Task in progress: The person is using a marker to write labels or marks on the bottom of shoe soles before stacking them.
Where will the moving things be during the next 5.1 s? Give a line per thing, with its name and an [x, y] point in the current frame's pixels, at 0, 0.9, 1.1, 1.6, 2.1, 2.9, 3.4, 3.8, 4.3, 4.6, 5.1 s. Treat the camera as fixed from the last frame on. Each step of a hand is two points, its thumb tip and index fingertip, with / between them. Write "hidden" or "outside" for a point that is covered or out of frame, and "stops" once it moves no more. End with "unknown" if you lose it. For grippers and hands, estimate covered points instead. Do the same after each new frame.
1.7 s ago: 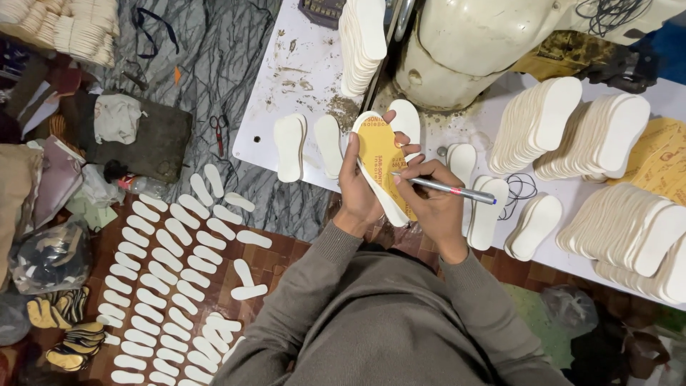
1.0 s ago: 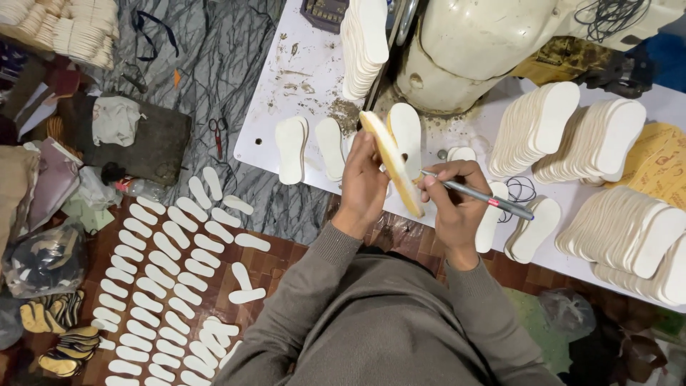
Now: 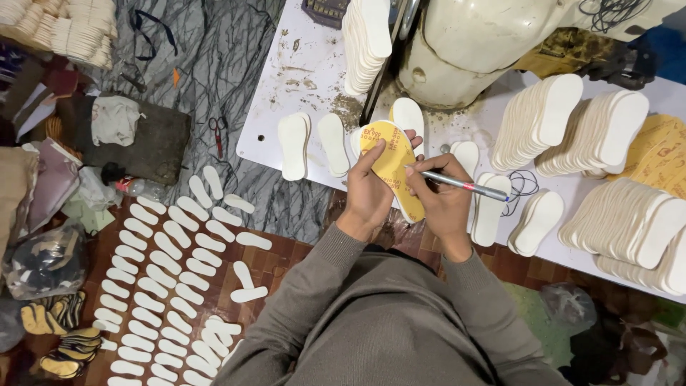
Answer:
silver marker pen: [463, 184] [479, 202] [456, 223] [526, 245] [530, 259] [422, 163] [466, 196] [498, 215] [520, 206] [510, 205] [507, 218]
pair of white and yellow insoles: [393, 169] [399, 173] [420, 173] [493, 207] [535, 213] [514, 209] stops
pair of white and yellow insoles: [407, 120] [407, 120] [407, 120] [407, 120] [407, 120] [407, 129] [417, 153] [433, 162] [431, 190] [440, 194] [432, 192]
left hand: [384, 143]/[400, 130] [356, 137]/[398, 127] [386, 139]/[420, 132] [471, 169]/[498, 170] [499, 193]/[500, 199] [401, 187]/[404, 188] [416, 157]/[400, 154] [412, 150]/[417, 137] [442, 154]/[463, 152] [452, 160]/[483, 151] [433, 166]/[468, 147]
right hand: [409, 170]/[419, 173] [446, 175]/[436, 174] [425, 203]/[444, 182] [497, 229]/[523, 211] [515, 240]/[525, 229] [412, 163]/[423, 148] [435, 187]/[446, 177] [482, 197]/[482, 193] [531, 177]/[472, 180] [462, 192]/[473, 190] [450, 205]/[469, 210]

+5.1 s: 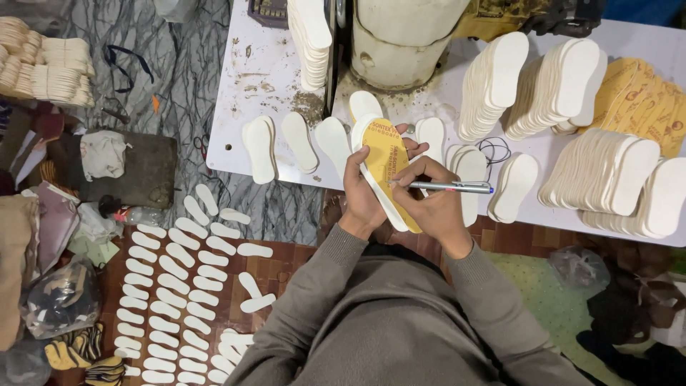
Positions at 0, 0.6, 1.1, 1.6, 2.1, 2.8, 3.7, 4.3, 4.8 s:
silver marker pen: [445, 187] [456, 176] [450, 179] [444, 182] [450, 175] [387, 203] [431, 194] [419, 168] [403, 159]
pair of white and yellow insoles: [390, 174] [388, 174] [391, 161] [388, 154] [386, 158] [357, 171] [419, 158] [410, 138] [401, 123]
pair of white and yellow insoles: [366, 107] [366, 107] [366, 107] [366, 107] [366, 107] [366, 107] [367, 102] [371, 90] [347, 82]
left hand: [365, 146]/[401, 122] [364, 148]/[400, 122] [375, 138]/[382, 126] [370, 131]/[391, 121] [367, 134]/[387, 118] [316, 147]/[350, 141] [392, 122]/[354, 107] [393, 120]/[358, 89] [376, 128]/[337, 91]
right hand: [389, 182]/[408, 185] [402, 166]/[414, 171] [397, 167]/[411, 172] [397, 173]/[408, 179] [397, 163]/[409, 168] [362, 200]/[366, 181] [409, 186]/[421, 175] [402, 160]/[410, 149] [396, 148]/[400, 135]

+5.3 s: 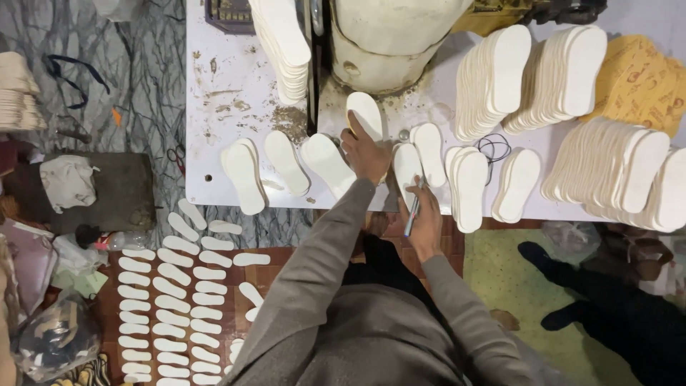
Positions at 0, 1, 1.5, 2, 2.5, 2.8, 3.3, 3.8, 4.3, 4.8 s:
silver marker pen: [412, 212] [382, 160] [401, 198] [396, 188] [397, 196] [406, 201] [408, 201] [396, 210] [419, 198] [438, 189]
pair of white and yellow insoles: [364, 120] [353, 137] [313, 193] [326, 225] [312, 241] [302, 242] [305, 245] [324, 205] [329, 215] [348, 213]
left hand: [393, 141]/[348, 113] [330, 170]/[320, 158] [294, 162]/[302, 143] [307, 156]/[355, 142] [294, 163]/[351, 145] [285, 162]/[344, 150] [280, 169]/[351, 157] [323, 168]/[329, 152] [323, 169]/[340, 147] [302, 160]/[345, 147]
right hand: [401, 199]/[406, 189] [367, 158]/[375, 143] [376, 177]/[377, 170] [398, 160]/[355, 184] [338, 199]/[352, 193] [350, 202]/[363, 203] [353, 203]/[365, 205] [346, 204]/[355, 207] [362, 191]/[375, 194] [391, 188]/[385, 187]

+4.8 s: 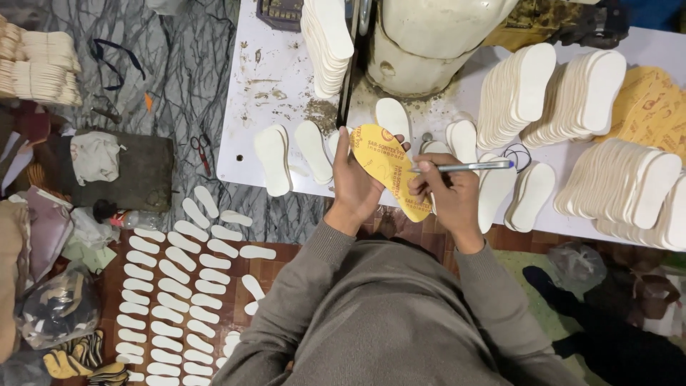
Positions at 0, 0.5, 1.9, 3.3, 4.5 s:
silver marker pen: [466, 167] [473, 214] [425, 166] [423, 196] [450, 179]
pair of white and yellow insoles: [390, 170] [434, 191] [449, 172] stops
pair of white and yellow insoles: [392, 120] [392, 120] [394, 136] [382, 160] [381, 181]
left hand: [344, 131]/[381, 127] [390, 145]/[418, 149] [372, 159]/[368, 156] [331, 126]/[384, 113] [333, 137]/[390, 126]
right hand: [423, 164]/[416, 163] [450, 193]/[456, 194] [398, 166]/[408, 153] [384, 201]/[392, 184] [393, 180]/[408, 181]

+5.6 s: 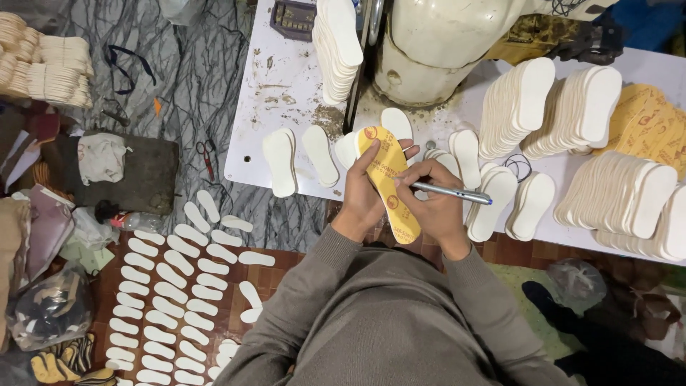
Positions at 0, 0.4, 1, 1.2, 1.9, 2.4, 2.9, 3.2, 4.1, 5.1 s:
silver marker pen: [448, 192] [451, 181] [419, 212] [412, 215] [461, 221] [481, 232] [405, 169] [416, 171] [451, 178] [449, 171]
pair of white and yellow insoles: [388, 182] [387, 185] [374, 188] [379, 189] [452, 183] [464, 193] [405, 137] [398, 138] stops
pair of white and yellow insoles: [397, 125] [397, 125] [397, 125] [397, 125] [412, 123] [418, 128] [382, 171] [379, 165] [382, 176] [373, 182]
left hand: [380, 144]/[397, 138] [378, 147]/[397, 143] [341, 142]/[369, 148] [347, 143]/[379, 149] [427, 129]/[389, 124] [424, 142]/[394, 111] [362, 161]/[373, 160] [357, 155]/[370, 151] [335, 137]/[381, 127] [335, 140]/[390, 132]
right hand: [393, 178]/[409, 183] [400, 177]/[415, 179] [394, 190]/[391, 180] [390, 207]/[394, 198] [444, 201]/[453, 197] [466, 208]/[473, 206] [403, 158]/[405, 150] [397, 151]/[397, 146] [451, 148]/[417, 135] [396, 173]/[410, 174]

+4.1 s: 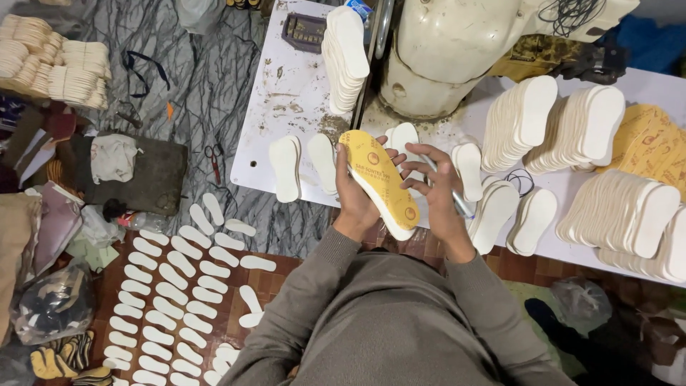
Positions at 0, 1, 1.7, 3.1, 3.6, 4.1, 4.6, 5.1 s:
silver marker pen: [450, 190] [449, 183] [466, 189] [422, 176] [310, 125] [314, 103] stops
pair of white and yellow insoles: [379, 183] [371, 188] [379, 180] [338, 200] [269, 212] [248, 166] [324, 155] [404, 134]
left hand: [338, 146]/[383, 137] [337, 149]/[391, 143] [358, 152]/[371, 142] [318, 165]/[344, 162] [240, 189]/[278, 180] [239, 157]/[275, 146] [316, 141]/[346, 138] [361, 146]/[377, 153]
right hand: [448, 159]/[416, 146] [395, 182]/[409, 184] [412, 180]/[424, 183] [397, 169]/[390, 197] [303, 130]/[301, 125] [273, 191]/[272, 164] [332, 189]/[336, 161] [400, 169]/[409, 144]

